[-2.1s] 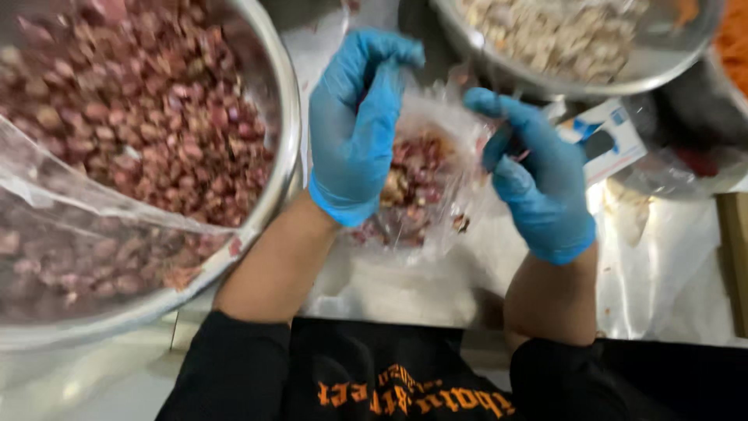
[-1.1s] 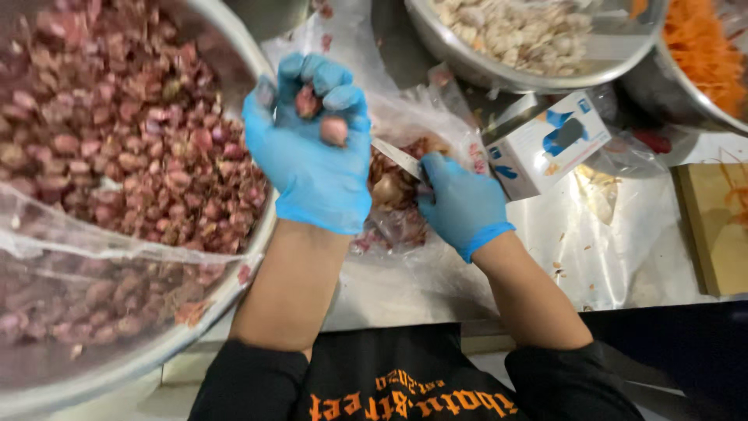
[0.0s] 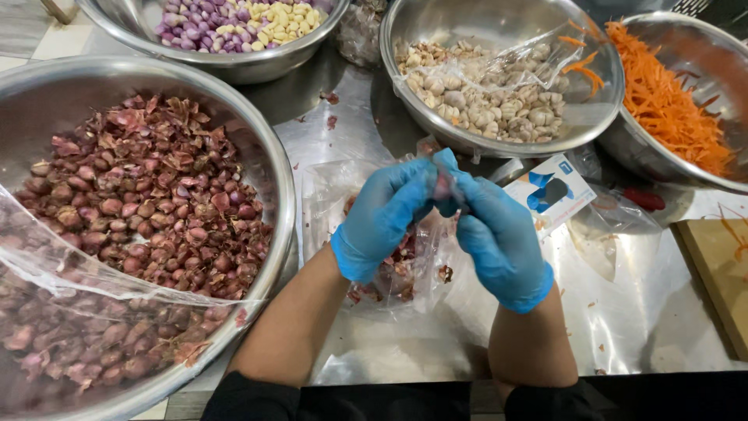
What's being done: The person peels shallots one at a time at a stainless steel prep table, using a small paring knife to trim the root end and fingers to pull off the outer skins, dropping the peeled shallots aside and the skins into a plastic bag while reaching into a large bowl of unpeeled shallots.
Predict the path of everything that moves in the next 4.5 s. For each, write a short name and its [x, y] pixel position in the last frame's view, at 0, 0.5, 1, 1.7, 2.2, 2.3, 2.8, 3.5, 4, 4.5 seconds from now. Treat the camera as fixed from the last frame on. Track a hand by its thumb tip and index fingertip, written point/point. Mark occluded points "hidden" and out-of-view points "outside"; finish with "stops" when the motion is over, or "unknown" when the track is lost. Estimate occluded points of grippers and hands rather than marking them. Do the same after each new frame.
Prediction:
steel paring knife: [456, 193] [427, 212] [426, 208] [427, 187] [443, 204] [440, 197] [436, 204] [451, 198] [440, 196] [447, 197]
small purple shallot: [441, 184] [423, 189] [428, 186] [426, 187] [425, 188] [420, 190] [422, 183] [416, 183] [420, 179] [425, 182]
left hand: [432, 178]/[453, 184] [413, 166]/[426, 190] [425, 173]/[438, 182] [415, 166]/[430, 184] [417, 179]/[436, 195] [424, 195]/[439, 201] [426, 191]/[434, 199] [418, 177]/[431, 172] [414, 194]/[433, 174] [430, 183]/[432, 169]
right hand: [458, 217]/[448, 168] [445, 231]/[444, 172] [444, 225]/[443, 167] [445, 211]/[441, 159] [451, 217]/[443, 165] [450, 224]/[442, 168] [445, 215]/[440, 166] [467, 205]/[439, 175] [445, 224]/[444, 162] [450, 212]/[442, 161]

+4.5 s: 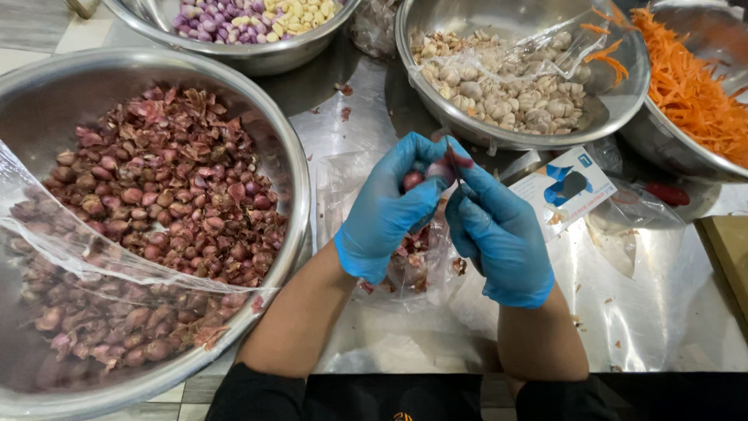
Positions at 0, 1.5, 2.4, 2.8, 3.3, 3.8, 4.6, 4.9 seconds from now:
steel paring knife: [462, 189] [463, 188] [444, 228] [450, 221] [451, 208] [459, 212] [488, 182] [497, 180]
small reddish shallot: [413, 181] hidden [429, 207] [444, 205] [436, 202] [442, 202] [457, 170] [449, 170]
left hand: [445, 175]/[447, 161] outside [431, 229]/[414, 194] [446, 226]/[434, 192] [448, 222]/[435, 197] [450, 219]/[440, 193] [449, 176]/[458, 154] [451, 176]/[461, 158]
right hand: [464, 205]/[457, 153] [459, 210]/[466, 148] [452, 243]/[455, 188] [457, 239]/[456, 188] [459, 229]/[457, 187] [463, 226]/[451, 188] [500, 180]/[478, 178] [513, 174]/[483, 164]

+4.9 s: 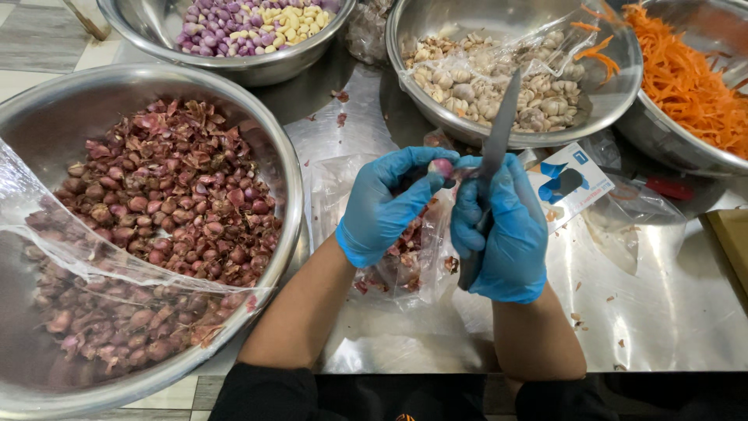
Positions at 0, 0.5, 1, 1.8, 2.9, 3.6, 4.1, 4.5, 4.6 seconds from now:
steel paring knife: [487, 178] [447, 177] [446, 180] [443, 197] [446, 194] [457, 188] [484, 184] [453, 199] [451, 199]
small reddish shallot: [441, 170] [432, 168] [429, 168] [435, 177] [434, 174] [425, 154] [435, 177] stops
left hand: [442, 176]/[452, 157] [431, 179]/[441, 161] [430, 175]/[441, 160] [432, 188]/[439, 175] [432, 190]/[437, 174] [419, 168]/[421, 145] [430, 191]/[434, 159] [431, 190]/[435, 158] [433, 190]/[438, 164]
right hand: [503, 171]/[473, 163] [459, 200]/[453, 140] [449, 205]/[449, 142] [459, 209]/[451, 148] [459, 212]/[445, 158] [465, 194]/[442, 150] [491, 189]/[478, 138] [468, 220]/[469, 141] [462, 218]/[457, 149]

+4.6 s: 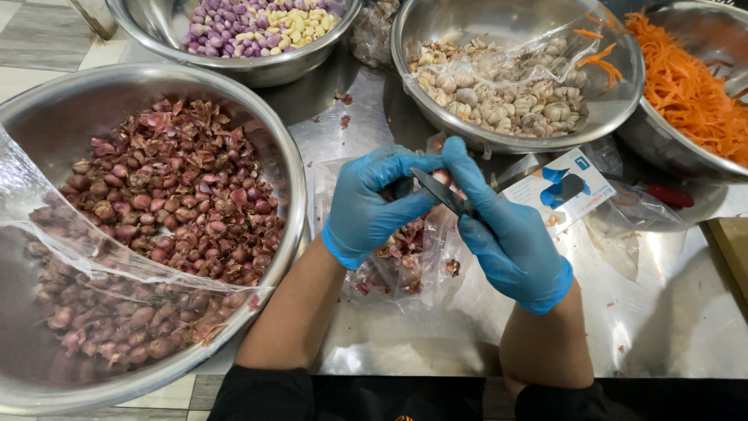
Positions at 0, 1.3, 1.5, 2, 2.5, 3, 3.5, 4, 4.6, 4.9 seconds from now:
steel paring knife: [453, 202] [442, 188] [455, 188] [444, 181] [477, 184] [449, 193] [445, 183] [455, 194] [444, 188] [447, 189]
small reddish shallot: [441, 179] [432, 169] [430, 170] [428, 171] [438, 173] stops
left hand: [436, 193]/[441, 167] [431, 182]/[434, 148] [432, 181]/[434, 148] [432, 185]/[431, 156] [434, 184]/[439, 151] [436, 191]/[429, 167] [438, 190]/[431, 169] [439, 182]/[444, 155] [437, 184]/[437, 152] [436, 187]/[435, 151]
right hand: [464, 221]/[460, 153] [454, 218]/[451, 147] [454, 220]/[447, 146] [453, 210]/[451, 147] [479, 195]/[475, 133] [453, 222]/[454, 148] [455, 210]/[456, 150] [463, 221]/[468, 146] [458, 213]/[462, 154] [458, 216]/[458, 157]

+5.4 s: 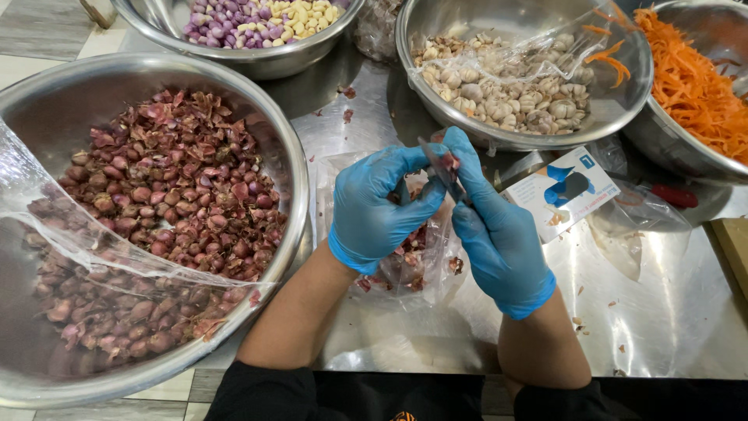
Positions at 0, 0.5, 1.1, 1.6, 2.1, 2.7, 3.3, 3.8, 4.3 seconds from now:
steel paring knife: [450, 184] [471, 183] [467, 184] [469, 183] [474, 174] [474, 174] [545, 167] [566, 172] [441, 175]
small reddish shallot: [438, 170] [441, 165] [452, 181] [456, 186] [453, 168] [438, 166] [413, 109] hidden hidden
left hand: [442, 185]/[441, 151] [441, 177]/[443, 143] [446, 190]/[457, 161] [446, 191]/[456, 168] [450, 173]/[453, 158] [428, 163]/[441, 155] [398, 113]/[409, 104] unknown
right hand: [462, 207]/[462, 151] [473, 204]/[463, 141] [473, 210]/[467, 160] [477, 205]/[472, 174] [479, 193]/[472, 164] [481, 202]/[488, 139] [543, 190]/[547, 140] [558, 200]/[561, 139] [445, 196]/[443, 184]

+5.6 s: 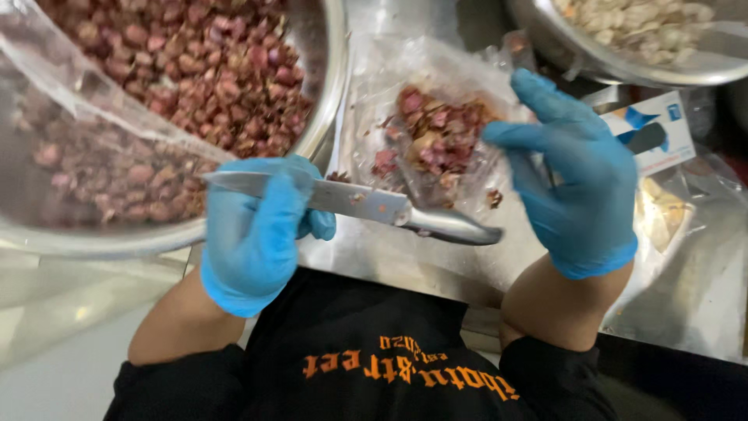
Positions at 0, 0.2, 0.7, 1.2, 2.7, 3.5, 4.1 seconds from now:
steel paring knife: [368, 206] [314, 196] [341, 172] [324, 159] [350, 132] [460, 117] [456, 90]
dark unpeeled shallot: hidden [189, 221] [243, 186] [222, 179] [254, 158] [371, 122] [357, 111]
clear plastic bag of shallot skins: [430, 134] [430, 134] [430, 134] [441, 131] [475, 135] [448, 165] [448, 165]
left hand: [295, 169]/[323, 193] [145, 160]/[208, 189] [213, 126]/[242, 171] [172, 120]/[221, 177] [213, 96]/[262, 149] [370, 56]/[385, 111] [335, 40]/[373, 101]
right hand: [510, 151]/[503, 131] [428, 251]/[412, 230] [326, 238]/[310, 215] [429, 224]/[416, 208] [468, 228]/[463, 204] [586, 202]/[585, 188] [552, 218]/[554, 197]

